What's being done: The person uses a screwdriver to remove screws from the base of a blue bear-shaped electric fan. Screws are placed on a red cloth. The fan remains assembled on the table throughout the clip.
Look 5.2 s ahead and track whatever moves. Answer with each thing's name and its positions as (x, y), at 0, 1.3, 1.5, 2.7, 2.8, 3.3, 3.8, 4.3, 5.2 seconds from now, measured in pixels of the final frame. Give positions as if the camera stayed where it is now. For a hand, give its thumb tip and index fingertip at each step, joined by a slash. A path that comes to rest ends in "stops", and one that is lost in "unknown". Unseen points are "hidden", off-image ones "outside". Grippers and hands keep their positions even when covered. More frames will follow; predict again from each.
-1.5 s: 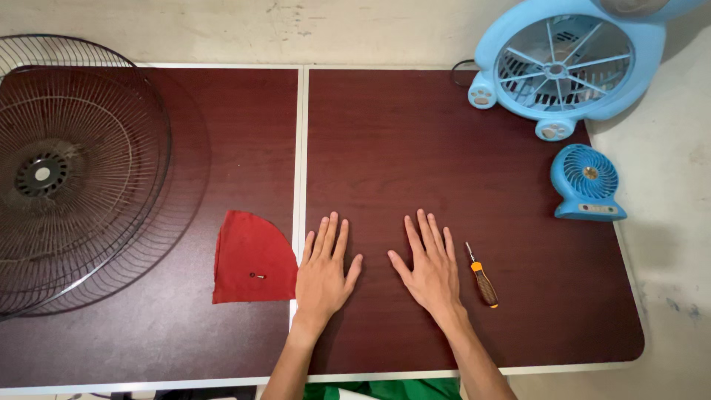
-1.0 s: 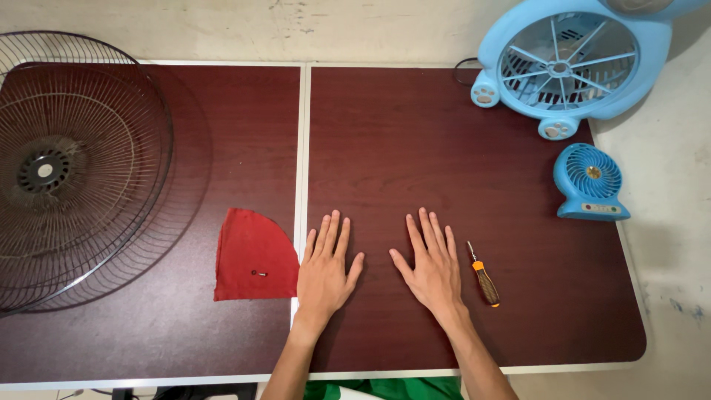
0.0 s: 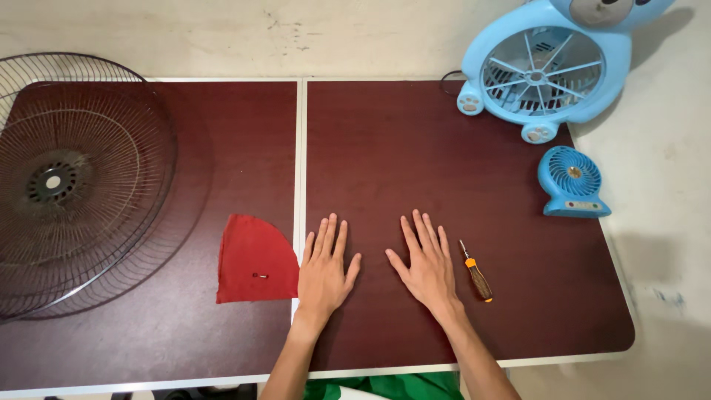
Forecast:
blue bear-shaped electric fan: (552, 56) (552, 56) (552, 56) (546, 63) (537, 65) (452, 128) (413, 154) (399, 160) (380, 186)
left hand: (357, 254)/(341, 222) (434, 168)/(431, 145) (474, 105)/(471, 75) (518, 38)/(512, 1) (507, 45)/(499, 5) (417, 132)/(399, 96) (363, 174)/(349, 139) (333, 196)/(326, 163) (328, 257)/(281, 219)
right hand: (389, 252)/(405, 217) (526, 179)/(540, 161) (590, 131)/(617, 118) (611, 78)/(640, 69) (603, 80)/(634, 70) (504, 147)/(526, 126) (459, 195)/(477, 160) (451, 213)/(469, 194) (445, 222)/(457, 197)

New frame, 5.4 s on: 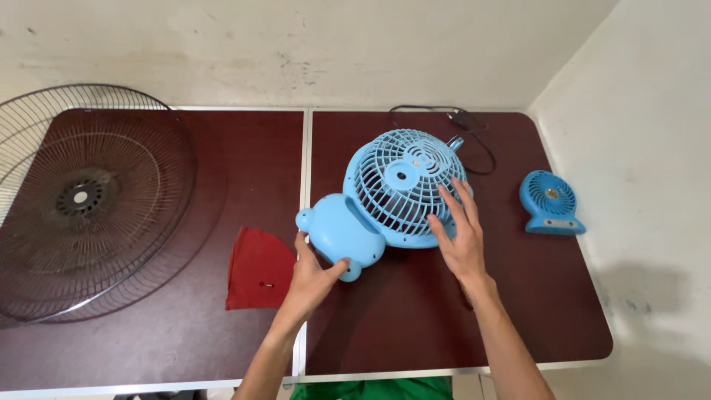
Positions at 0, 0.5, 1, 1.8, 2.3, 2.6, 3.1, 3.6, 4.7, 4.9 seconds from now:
orange and black screwdriver: (465, 277) (465, 277) (465, 277) (465, 277) (465, 277) (465, 277) (465, 277) (465, 277) (399, 262) (392, 262)
left hand: (347, 258)/(305, 226) (355, 267)/(316, 240) (327, 230)/(321, 213) (360, 276)/(339, 247) (354, 253)/(344, 237) (357, 255)/(345, 237) (375, 286)/(351, 238) (374, 284)/(343, 246) (370, 283)/(363, 269) (369, 284)/(364, 270)
right hand: (429, 218)/(440, 189) (428, 224)/(438, 196) (382, 264)/(394, 251) (410, 259)/(416, 241) (409, 263)/(415, 240) (410, 266)/(415, 241) (398, 290)/(419, 245) (462, 284)/(475, 268) (403, 260)/(407, 239) (392, 262)/(395, 237)

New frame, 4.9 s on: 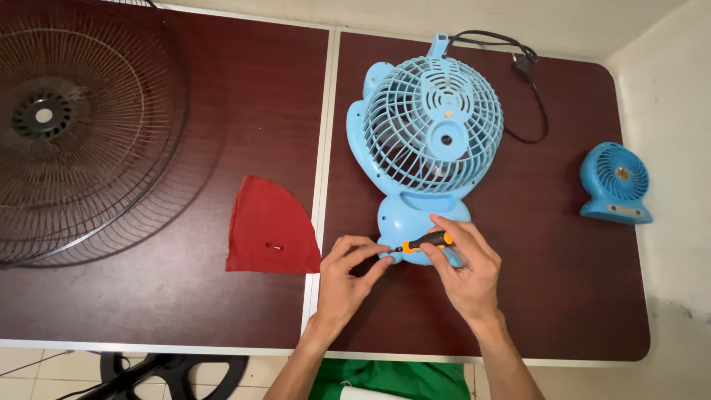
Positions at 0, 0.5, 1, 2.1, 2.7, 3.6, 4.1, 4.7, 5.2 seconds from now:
orange and black screwdriver: (422, 242) (403, 245) (401, 255) (400, 248) (400, 253) (398, 251) stops
left hand: (389, 262)/(385, 246) (389, 261)/(384, 243) (393, 261)/(398, 240) (384, 258)/(385, 242) (390, 254)/(396, 236) (396, 254)/(400, 232) (394, 254)/(399, 237) (392, 252)/(394, 231) (393, 252)/(397, 231)
right hand: (423, 244)/(432, 216) (393, 254)/(413, 235) (400, 263)/(412, 251) (407, 255)/(399, 246) (405, 259)/(401, 245) (403, 255)/(401, 240) (404, 255)/(396, 242) (399, 254)/(404, 240) (404, 252)/(402, 234)

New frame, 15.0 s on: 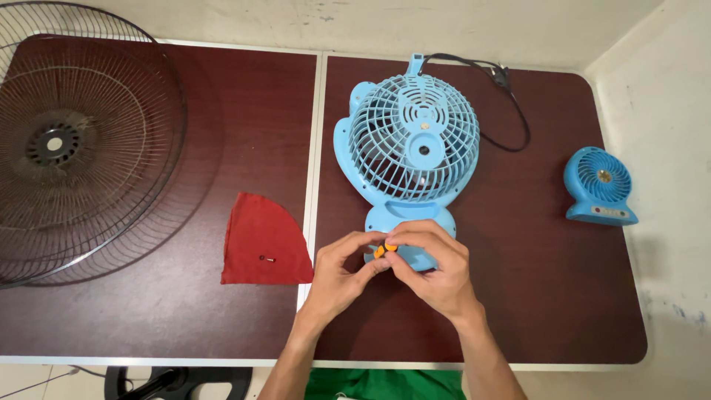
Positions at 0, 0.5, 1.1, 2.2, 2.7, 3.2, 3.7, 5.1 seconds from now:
orange and black screwdriver: (384, 250) (387, 248) (398, 240) (457, 245) (436, 250) (433, 254) stops
left hand: (389, 262)/(386, 238) (380, 259)/(381, 240) (380, 264)/(374, 238) (353, 250)/(348, 228) (408, 267)/(416, 250) (415, 260)/(422, 243) (428, 265)/(427, 245) (427, 265)/(429, 245)
right hand: (391, 252)/(392, 238) (398, 251)/(391, 238) (403, 245)/(411, 218) (466, 245)/(488, 223) (435, 256)/(449, 238) (431, 261)/(439, 251) (437, 258)/(442, 243) (436, 257)/(438, 242)

